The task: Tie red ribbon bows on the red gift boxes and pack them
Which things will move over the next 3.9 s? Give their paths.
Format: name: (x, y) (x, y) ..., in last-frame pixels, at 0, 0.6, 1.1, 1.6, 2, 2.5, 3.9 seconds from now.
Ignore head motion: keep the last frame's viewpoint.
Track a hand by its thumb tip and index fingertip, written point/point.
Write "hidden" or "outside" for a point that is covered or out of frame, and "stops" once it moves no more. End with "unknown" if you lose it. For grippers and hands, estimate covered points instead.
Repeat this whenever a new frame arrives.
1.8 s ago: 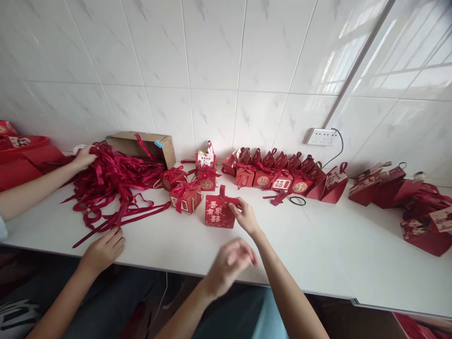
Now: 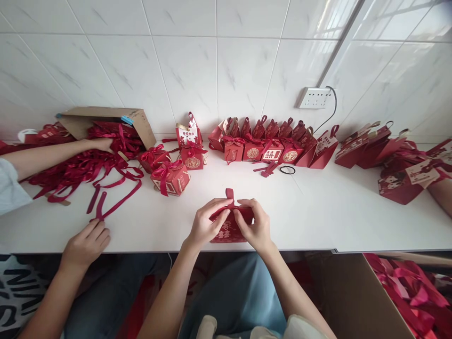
red triangular gift box with loop tab: (230, 224) (231, 225) (230, 224) (230, 225) (230, 225) (231, 225) (252, 223)
left hand: (227, 210)/(235, 202) (228, 209)/(235, 203) (227, 210)/(234, 203) (226, 209)/(234, 203) (227, 211)/(234, 203) (226, 212)/(230, 195) (221, 209)/(239, 221)
right hand: (237, 211)/(237, 205) (237, 210)/(234, 211) (236, 210)/(234, 212) (236, 211)/(234, 212) (235, 210)/(234, 212) (239, 222)/(246, 195) (279, 216)/(268, 227)

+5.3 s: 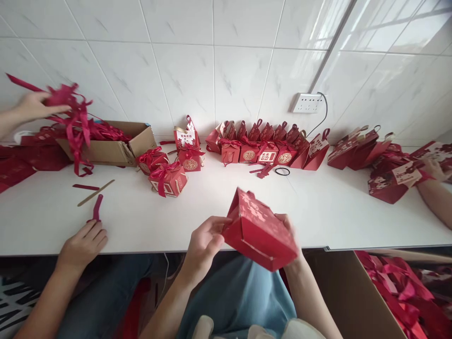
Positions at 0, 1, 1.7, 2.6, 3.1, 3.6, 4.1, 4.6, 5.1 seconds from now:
red triangular gift box with loop tab: (258, 231) (247, 218) (259, 252) (253, 254) (253, 254) (254, 253) (254, 249) (252, 226) (252, 225)
left hand: (226, 235)/(232, 221) (237, 251)/(221, 208) (235, 241)/(231, 215) (233, 248)/(230, 218) (233, 248)/(230, 219) (232, 243)/(229, 216) (232, 243)/(226, 216) (241, 252)/(225, 210) (226, 216)/(238, 219)
right hand: (274, 213)/(268, 220) (270, 214)/(268, 208) (286, 224)/(278, 223) (269, 236)/(263, 216) (266, 235)/(261, 216) (270, 237)/(278, 208) (276, 232)/(292, 202) (280, 216)/(283, 206) (275, 197)/(272, 200)

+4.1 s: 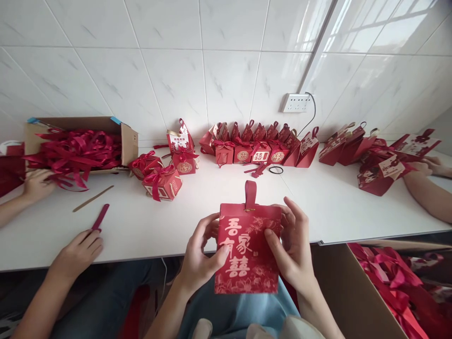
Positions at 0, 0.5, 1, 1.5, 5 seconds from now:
red triangular gift box with loop tab: (248, 248) (246, 225) (247, 224) (362, 259) hidden
left hand: (227, 243)/(220, 216) (236, 251)/(219, 211) (221, 216)/(233, 219) (291, 241)/(287, 221) (171, 188)/(155, 178)
right hand: (269, 229)/(282, 199) (273, 214)/(276, 204) (267, 195)/(265, 199) (419, 270)/(407, 262) unknown

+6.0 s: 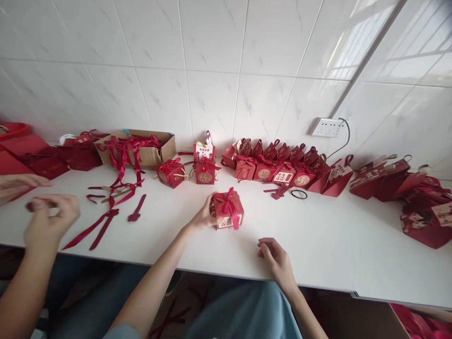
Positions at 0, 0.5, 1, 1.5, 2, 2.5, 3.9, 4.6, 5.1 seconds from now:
red hexagonal gift box with rope handles: (227, 211) (245, 238) (247, 238) (248, 242) stops
red satin ribbon: (229, 203) (245, 228) (247, 228) (240, 231) (238, 230) (240, 231) (259, 181) (250, 230) (249, 230)
left hand: (215, 198)/(210, 188) (220, 224)/(219, 232) (230, 239)/(224, 251) (217, 232)/(212, 244) (221, 235)/(214, 245) (212, 231)/(207, 242) (243, 160)/(253, 165) (252, 232)/(251, 228) (247, 232)/(246, 234)
right hand: (263, 243)/(259, 245) (285, 225)/(277, 232) (247, 208)/(255, 220) (266, 215)/(272, 227) (246, 219)/(255, 230) (269, 220)/(270, 234) (263, 158)/(254, 180) (258, 229)/(250, 228) (257, 228)/(253, 234)

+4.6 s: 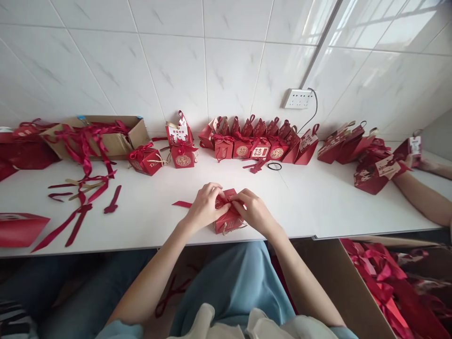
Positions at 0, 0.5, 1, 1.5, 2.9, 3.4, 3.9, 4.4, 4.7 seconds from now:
red satin ribbon: (227, 202) (227, 202) (227, 202) (228, 204) (229, 203) (229, 202) (227, 199) (233, 199) (236, 194)
left hand: (229, 203)/(228, 200) (225, 204)/(224, 207) (223, 202)/(223, 206) (222, 203)/(223, 206) (221, 204)/(221, 206) (220, 201)/(222, 203) (219, 198)/(221, 200) (210, 189)/(215, 199) (201, 185)/(205, 190)
right hand: (234, 200)/(227, 201) (234, 200)/(231, 205) (231, 201)/(229, 206) (234, 205)/(235, 207) (235, 201)/(234, 203) (238, 198)/(236, 204) (236, 204)/(238, 210) (250, 200)/(252, 211) (268, 188)/(265, 197)

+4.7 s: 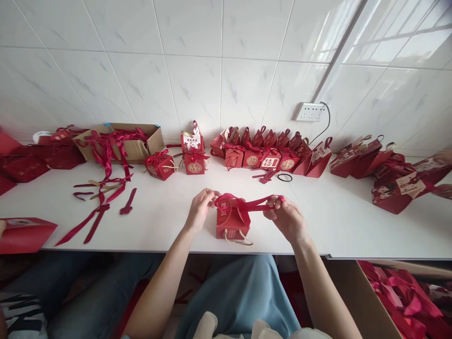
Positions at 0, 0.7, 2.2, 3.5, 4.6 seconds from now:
red satin ribbon: (247, 204) (249, 209) (239, 159) (239, 153) (237, 178)
left hand: (213, 192)/(216, 198) (207, 195)/(208, 197) (220, 155)/(222, 165) (211, 140)/(221, 140) (239, 170)/(249, 175)
right hand: (280, 200)/(277, 210) (304, 202)/(298, 208) (242, 159)/(240, 166) (241, 159)/(246, 158) (234, 182)/(239, 180)

